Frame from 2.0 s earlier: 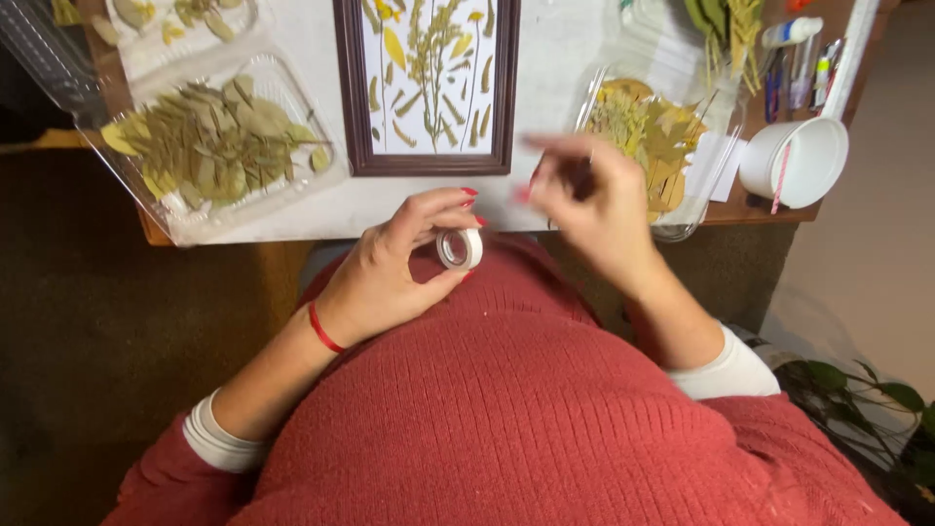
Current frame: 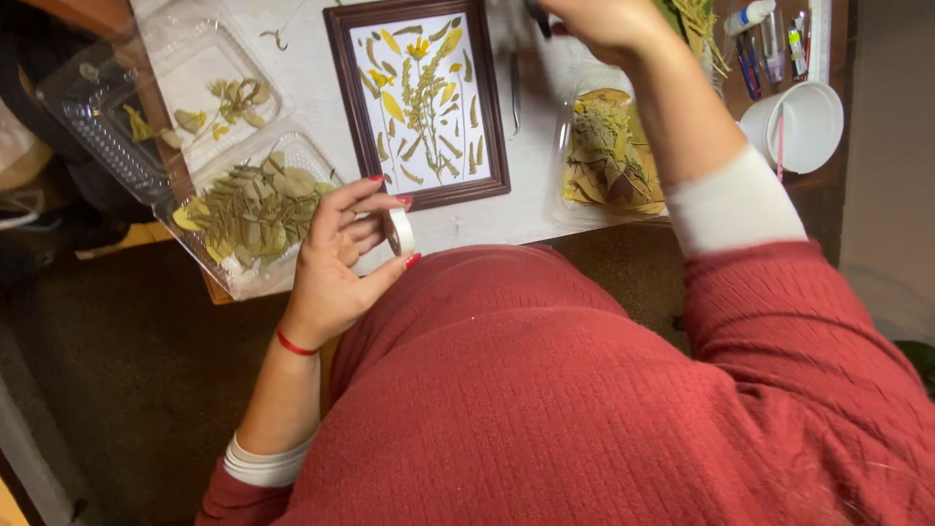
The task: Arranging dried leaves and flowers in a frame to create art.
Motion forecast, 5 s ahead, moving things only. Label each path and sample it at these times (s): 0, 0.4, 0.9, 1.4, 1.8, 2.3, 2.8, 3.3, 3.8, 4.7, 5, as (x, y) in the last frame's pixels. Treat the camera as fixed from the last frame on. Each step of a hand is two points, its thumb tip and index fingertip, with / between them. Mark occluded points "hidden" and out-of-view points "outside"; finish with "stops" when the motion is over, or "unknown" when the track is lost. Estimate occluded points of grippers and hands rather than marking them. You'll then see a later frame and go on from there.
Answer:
white tape roll: (399, 231) (407, 231) (453, 266) (456, 268) (461, 272) (461, 277) (462, 272) (436, 230) outside outside outside
blue and black scissors: hidden (574, 181) (556, 242) (546, 245) (538, 246) (531, 249) (531, 247) (565, 190) outside outside outside
left hand: (407, 262)/(377, 186) (416, 259)/(394, 184) (457, 295)/(452, 221) (459, 297)/(454, 226) (464, 302)/(462, 231) (465, 305)/(463, 233) (465, 300)/(464, 224) (439, 254)/(413, 157) outside outside outside

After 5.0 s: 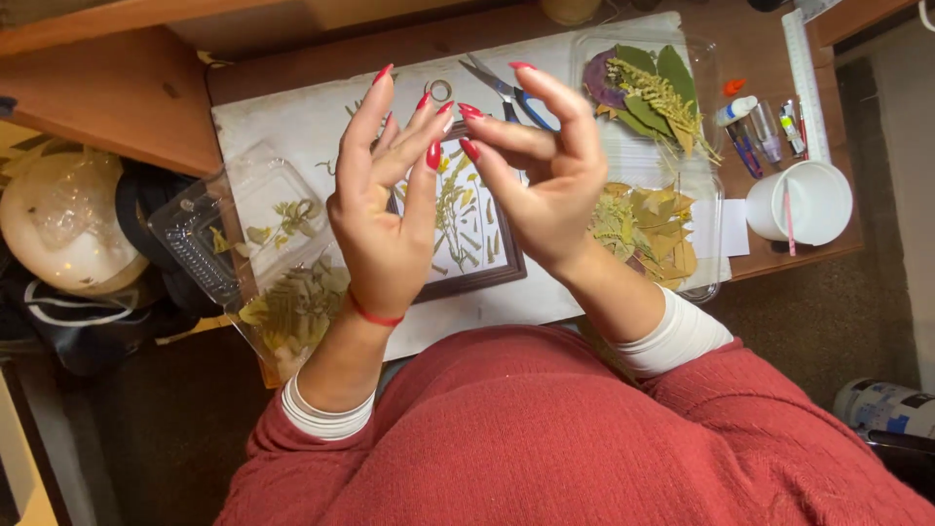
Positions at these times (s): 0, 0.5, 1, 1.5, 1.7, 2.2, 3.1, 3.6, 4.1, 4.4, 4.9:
small piece of white tape: hidden hidden hidden hidden hidden hidden hidden (430, 183) (440, 215) (444, 228) (439, 236)
left hand: (424, 155)/(390, 95) (435, 208)/(389, 151) (435, 211)/(394, 156) (432, 213)/(387, 161) (429, 213)/(385, 162) (429, 212)/(387, 163) (423, 214)/(382, 169) (419, 211)/(375, 167) (413, 238)/(383, 168) (429, 243)/(395, 170) (430, 239)/(400, 171)
right hand: (476, 146)/(524, 77) (466, 190)/(560, 91) (466, 187)/(534, 100) (463, 189)/(511, 107) (463, 188)/(507, 109) (459, 191)/(499, 114) (454, 193)/(481, 124) (452, 199)/(481, 127) (461, 215)/(478, 179) (460, 226)/(463, 177) (461, 236)/(448, 181)

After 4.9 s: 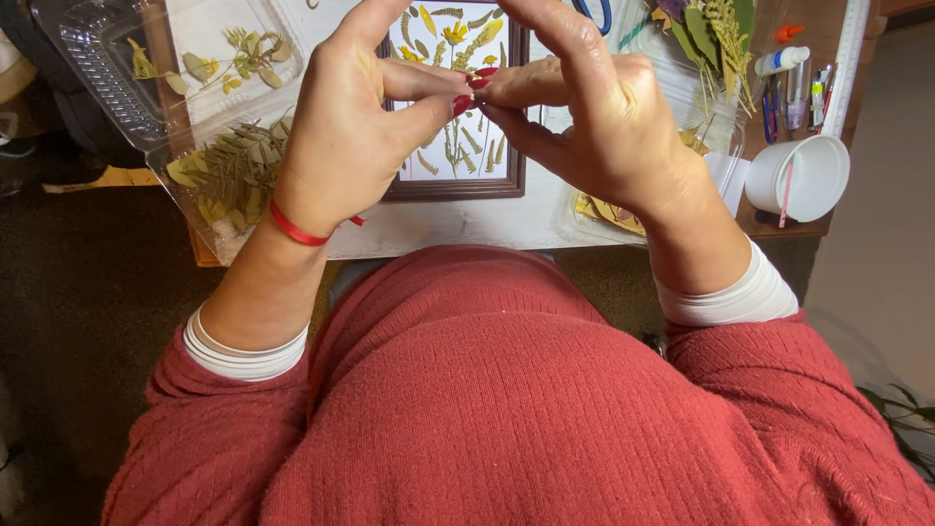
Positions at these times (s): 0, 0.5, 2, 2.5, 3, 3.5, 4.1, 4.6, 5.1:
small piece of white tape: (475, 96) (467, 106) (460, 116) (457, 118) (459, 121) (465, 116) (462, 142) (469, 126) (477, 107)
left hand: (459, 99)/outside (454, 105)/outside (454, 111)/(446, 23) (448, 113)/(444, 26) (455, 117)/(447, 41) (456, 112)/(454, 31) (458, 145)/(439, 53) (457, 127)/(453, 69) (451, 125)/(456, 58)
right hand: (501, 105)/(529, 1) (499, 114)/(521, 9) (491, 125)/(511, 30) (483, 123)/(498, 31) (491, 121)/(513, 19) (488, 121)/(531, 9) (564, 76)/(575, 47) (547, 77)/(567, 59) (543, 70)/(557, 55)

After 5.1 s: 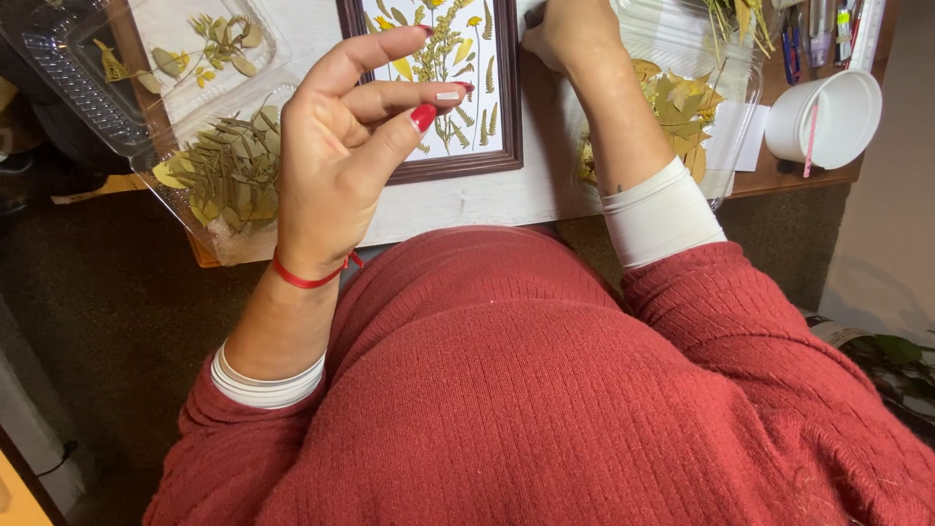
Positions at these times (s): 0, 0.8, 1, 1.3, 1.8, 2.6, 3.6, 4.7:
left hand: (421, 118)/(419, 44) (465, 181)/(384, 50) (467, 187)/(403, 74) (464, 178)/(365, 41) (461, 125)/(475, 83) (464, 117)/(429, 68) (457, 119)/(438, 73) (448, 120)/(430, 75)
right hand: (532, 37)/(546, 18) (514, 97)/(581, 83) (518, 109)/(597, 89) (515, 114)/(592, 97) (513, 110)/(593, 93) (510, 107)/(588, 84) (504, 106)/(578, 93) (503, 105)/(574, 101)

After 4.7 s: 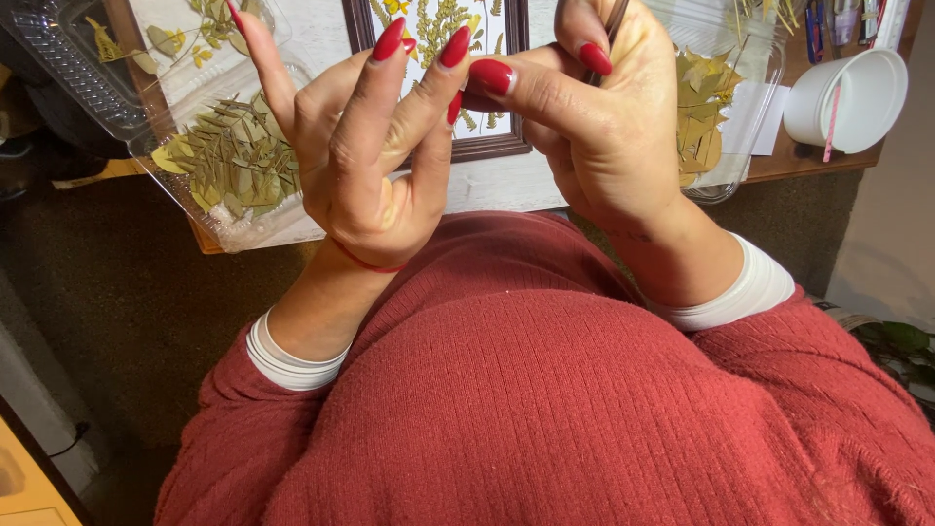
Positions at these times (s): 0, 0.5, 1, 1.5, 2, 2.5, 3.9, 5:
curved metal tweezers: (612, 26) (609, 24) (603, 33) (598, 41) (594, 48) (571, 81) (498, 165) (587, 28)
small piece of white tape: hidden (470, 74) hidden hidden hidden (462, 128) (437, 105) hidden
left hand: (449, 95)/(427, 44) (459, 102)/(401, 15) (391, 161)/(362, 48) (389, 166)/(373, 47) (403, 190)/(384, 52) (403, 201)/(387, 67) (414, 218)/(344, 70) (390, 110)/(362, 58)
right hand: (509, 77)/(588, 72) (506, 65)/(589, 43) unknown

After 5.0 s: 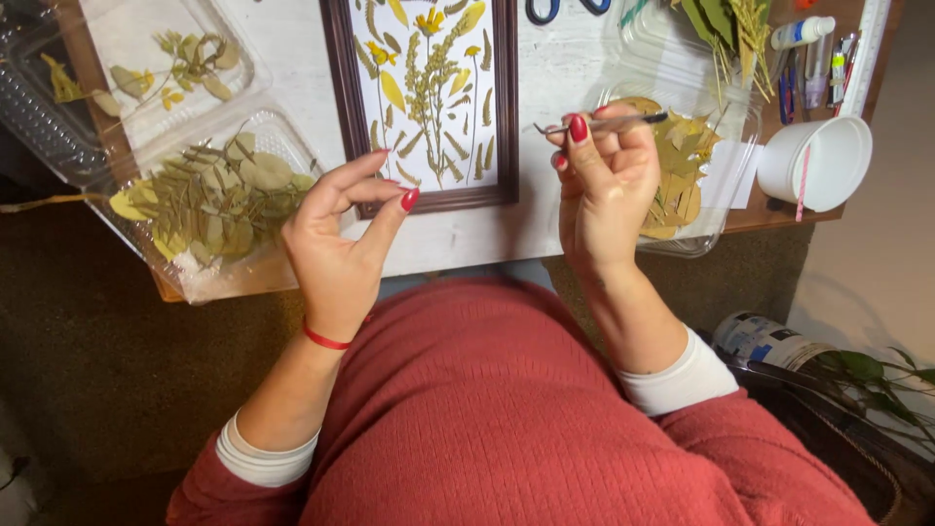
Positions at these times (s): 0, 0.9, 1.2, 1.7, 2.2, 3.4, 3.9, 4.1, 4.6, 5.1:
curved metal tweezers: (602, 124) (617, 99) (612, 100) (608, 106) (540, 80) (522, 75) (519, 70) (525, 69) (513, 71) (509, 73)
left hand: (405, 196)/(379, 146) (456, 67)/(452, 72) (457, 69)/(456, 74) (457, 77)/(455, 80) (430, 64)/(429, 57) (444, 129)/(439, 124) (444, 126)/(439, 124) (443, 122)/(439, 122) (443, 118)/(452, 103) (433, 115)/(431, 111)
right hand: (579, 125)/(600, 110) (598, 100)/(615, 91) (592, 102)/(608, 93) (588, 108)/(604, 96) (516, 83)/(532, 73) (501, 79)/(515, 69) (497, 74)/(513, 63) (501, 70)/(517, 60) (494, 72)/(505, 65) (490, 74)/(501, 66)

